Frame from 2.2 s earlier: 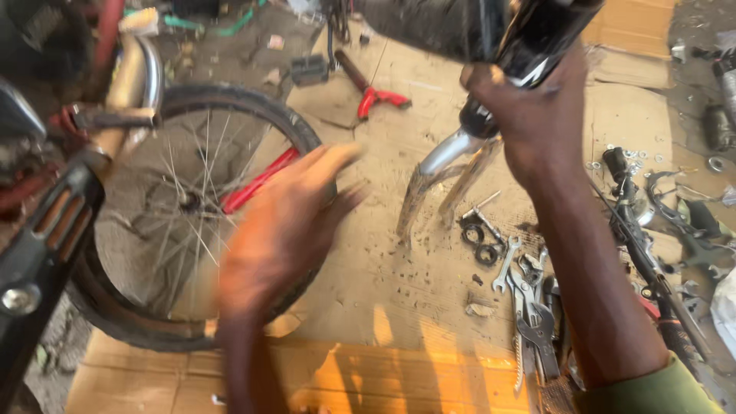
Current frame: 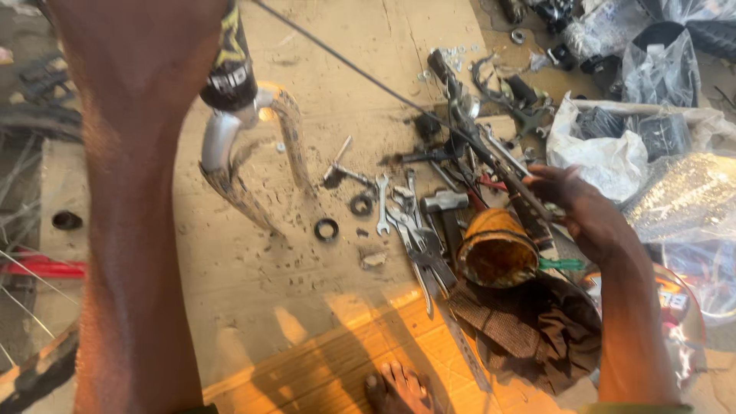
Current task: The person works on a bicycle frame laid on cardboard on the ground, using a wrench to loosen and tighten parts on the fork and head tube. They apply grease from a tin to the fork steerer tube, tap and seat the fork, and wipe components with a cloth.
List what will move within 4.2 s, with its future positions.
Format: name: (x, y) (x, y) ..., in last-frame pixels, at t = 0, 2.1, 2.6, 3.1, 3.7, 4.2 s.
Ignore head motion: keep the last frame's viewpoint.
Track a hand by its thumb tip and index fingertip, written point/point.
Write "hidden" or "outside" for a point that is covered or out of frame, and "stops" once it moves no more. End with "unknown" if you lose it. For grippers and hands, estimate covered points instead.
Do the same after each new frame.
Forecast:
orange grease tin: (497, 248) (445, 162) (375, 134) (366, 127) stops
black headset ring: (327, 230) (327, 230) (327, 230) (308, 234) hidden hidden
black handlebar with stem and cables: (483, 144) (407, 55) stops
black bicycle frame with silver fork: (224, 58) hidden hidden outside outside outside
right hand: (547, 176)/(527, 181) (429, 203)/(490, 121) (401, 136)/(413, 108) (324, 239)/(314, 200) outside outside

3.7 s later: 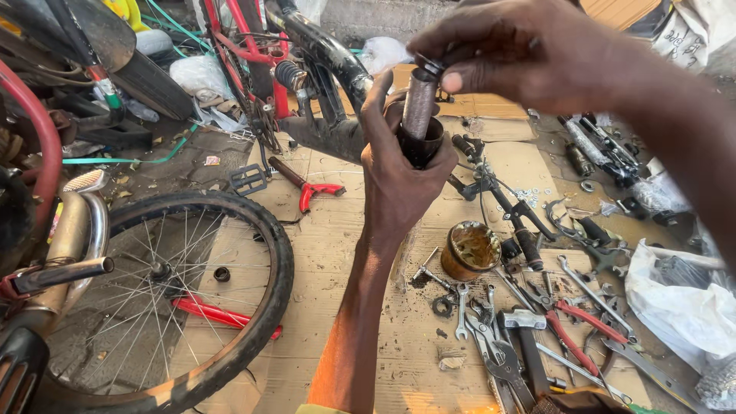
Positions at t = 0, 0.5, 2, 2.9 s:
black headset ring: (428, 62) (419, 120) (428, 128) (432, 128)
left hand: (445, 139)/(382, 72) (444, 140)/(369, 77) (451, 145)/(404, 97) (452, 151)/(403, 106)
right hand: (447, 84)/(418, 43) (426, 107)/(392, 98) (428, 120)/(420, 98) (428, 121)/(418, 97)

